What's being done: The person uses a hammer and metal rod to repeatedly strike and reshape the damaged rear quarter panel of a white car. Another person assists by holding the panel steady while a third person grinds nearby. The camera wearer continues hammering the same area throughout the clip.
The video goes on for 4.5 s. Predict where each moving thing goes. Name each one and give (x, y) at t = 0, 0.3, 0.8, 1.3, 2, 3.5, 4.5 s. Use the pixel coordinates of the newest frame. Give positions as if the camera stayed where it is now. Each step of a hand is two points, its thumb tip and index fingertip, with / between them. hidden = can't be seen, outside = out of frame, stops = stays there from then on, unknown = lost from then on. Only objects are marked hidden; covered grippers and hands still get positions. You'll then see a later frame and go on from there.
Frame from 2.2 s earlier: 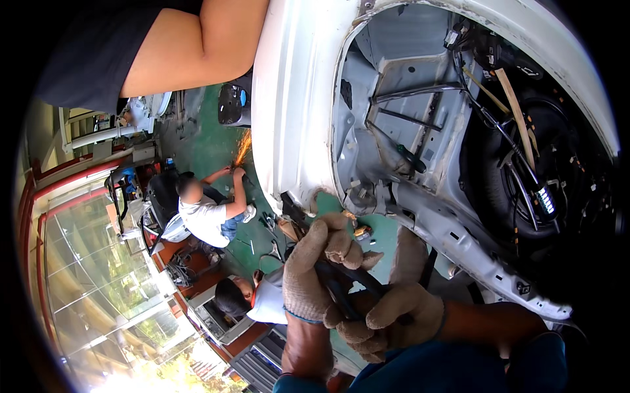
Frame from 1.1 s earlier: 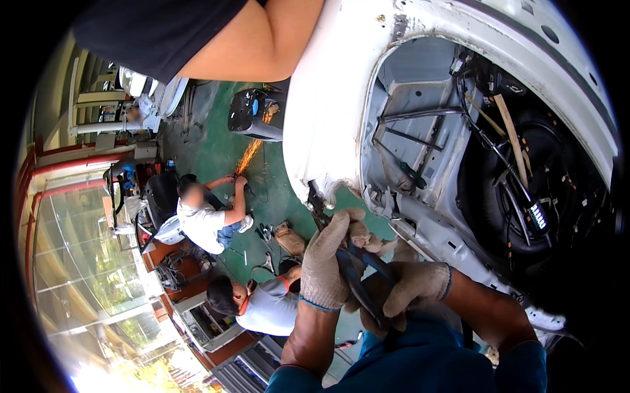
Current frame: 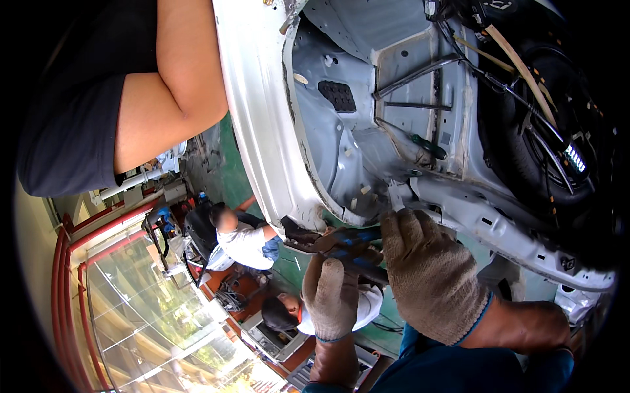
blue-handled pliers: (340, 246) (340, 246) (344, 239) (380, 216) (384, 213) (388, 215) (378, 231)
left hand: (323, 260)/(341, 232) (328, 260)/(340, 232) (343, 252)/(343, 229) (375, 235)/(368, 206) (365, 262)/(374, 224) (378, 253)/(375, 220) (377, 260)/(376, 230)
right hand: (390, 263)/(394, 214) (390, 266)/(392, 218) (401, 259)/(388, 215) (422, 249)/(403, 205) (429, 270)/(431, 224) (426, 264)/(419, 217) (409, 291)/(412, 239)

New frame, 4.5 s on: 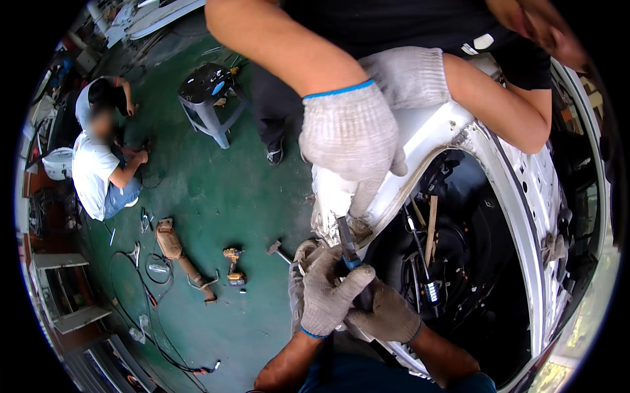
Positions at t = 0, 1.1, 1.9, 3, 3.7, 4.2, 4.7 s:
blue-handled pliers: (350, 255) (379, 295) (380, 348) (364, 348) (306, 343) (324, 352) (398, 293)
left hand: (368, 271)/(355, 254) (327, 239)/(337, 225) (271, 310)/(270, 315) (308, 274)/(310, 251) (274, 237)/(274, 216) (271, 260)/(274, 245) (236, 263)/(231, 246)
right hand: (346, 312)/(356, 275) (356, 334)/(352, 317) (361, 362)/(370, 348) (353, 359)/(357, 352) (309, 355)/(316, 351) (316, 365)/(321, 354) (373, 306)/(376, 300)

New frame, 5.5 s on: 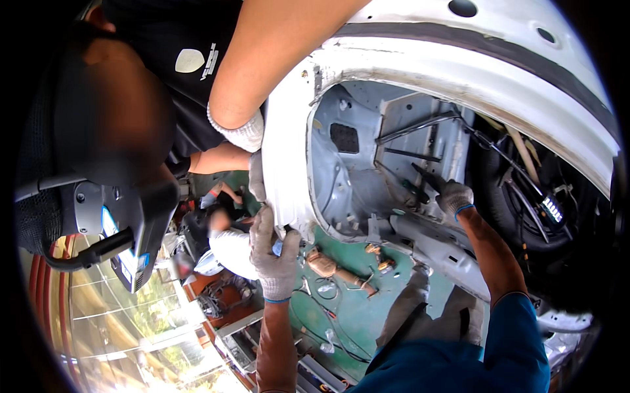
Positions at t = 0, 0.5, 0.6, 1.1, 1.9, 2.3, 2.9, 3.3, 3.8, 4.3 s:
blue-handled pliers: (431, 179) (417, 173) (418, 173) (421, 178) stops
slim metal-handled body hammer: (527, 208) (527, 208) (527, 208) (527, 208) (527, 208) (527, 208) (527, 208) (527, 208) (527, 208) (543, 214)
left hand: (290, 234)/(268, 209) (288, 242)/(262, 212) (287, 242)/(262, 212) (297, 236)/(267, 208) (294, 243)/(278, 218) (355, 284)/(352, 272) (348, 308)/(348, 304) (336, 299)/(335, 293) (356, 305)/(356, 298) (371, 333)/(370, 329)
right hand: (440, 197)/(439, 177) (422, 191)/(429, 172) (427, 186)/(432, 168) (437, 198)/(445, 182) (433, 243)/(442, 232) (333, 270)/(326, 246) (300, 254)/(291, 234) (316, 276)/(311, 245) (448, 258)/(463, 242) (529, 214)/(535, 198)

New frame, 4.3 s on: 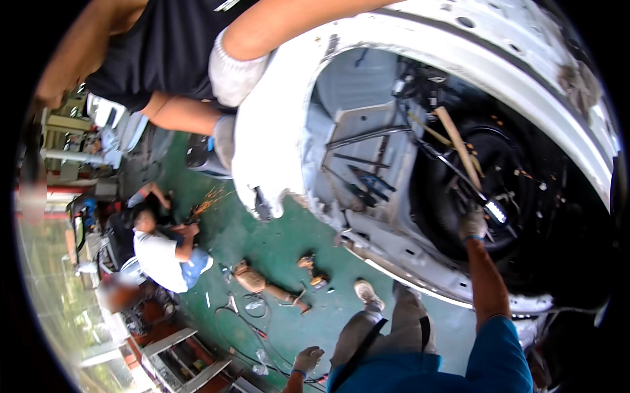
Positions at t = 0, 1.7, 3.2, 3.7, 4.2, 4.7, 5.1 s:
slim metal-handled body hammer: (477, 211) (287, 315) (277, 317) (259, 292) (246, 290) (240, 285) (239, 287)
short heavy sledgehammer: hidden (313, 260) (363, 306) (375, 280) (366, 264) (368, 255) (363, 250)
left hand: (321, 351)/(319, 349) (297, 334)/(295, 336) (288, 333)/(284, 329) (270, 308)/(264, 312) (242, 317)/(244, 323) (235, 312)/(232, 320) (238, 308)/(240, 315)
right hand: (464, 215)/(467, 201) (326, 314)/(329, 310) (372, 337)/(382, 325) (382, 316)/(386, 304) (377, 310)/(378, 297) (372, 300)/(370, 286) (345, 295)/(355, 286)

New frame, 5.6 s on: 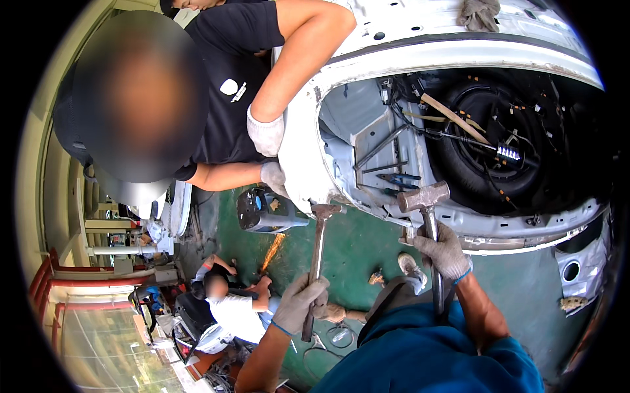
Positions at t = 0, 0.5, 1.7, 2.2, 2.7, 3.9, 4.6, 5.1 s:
short heavy sledgehammer: (426, 210) (404, 216) (360, 180) (373, 185) (373, 190) (358, 161) (358, 192) (381, 188)
right hand: (415, 241)/(419, 235) (394, 247)/(402, 232) (364, 213)/(379, 193) (379, 219)/(392, 200) (376, 225)/(390, 205) (341, 207)/(357, 184) (366, 216)/(373, 198) (382, 224)/(396, 203)

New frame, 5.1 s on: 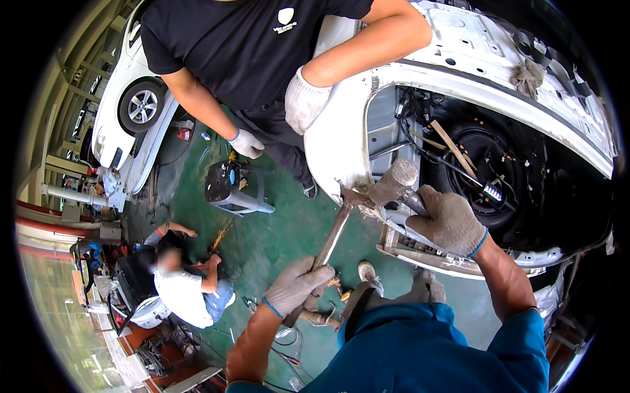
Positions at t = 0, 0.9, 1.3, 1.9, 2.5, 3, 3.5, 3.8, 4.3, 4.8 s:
short heavy sledgehammer: (401, 190) (385, 175) (404, 185) (413, 193) (411, 199) (403, 189) (385, 193) (395, 167) (385, 179) (385, 185)
left hand: (332, 267)/(326, 276) (333, 270)/(328, 275) (341, 276)/(335, 283) (344, 274)/(338, 282) (337, 273)/(331, 280) (341, 273)/(335, 281) (344, 274)/(337, 280) (339, 274)/(336, 280) stops
right hand: (413, 221)/(425, 206) (401, 204)/(411, 188) (415, 217)/(425, 204) (421, 224)/(430, 213) (419, 229)/(426, 216) (412, 220)/(421, 207) (411, 214)/(416, 200) (409, 197)/(420, 179) (401, 207)/(410, 188) (401, 213)/(414, 197)

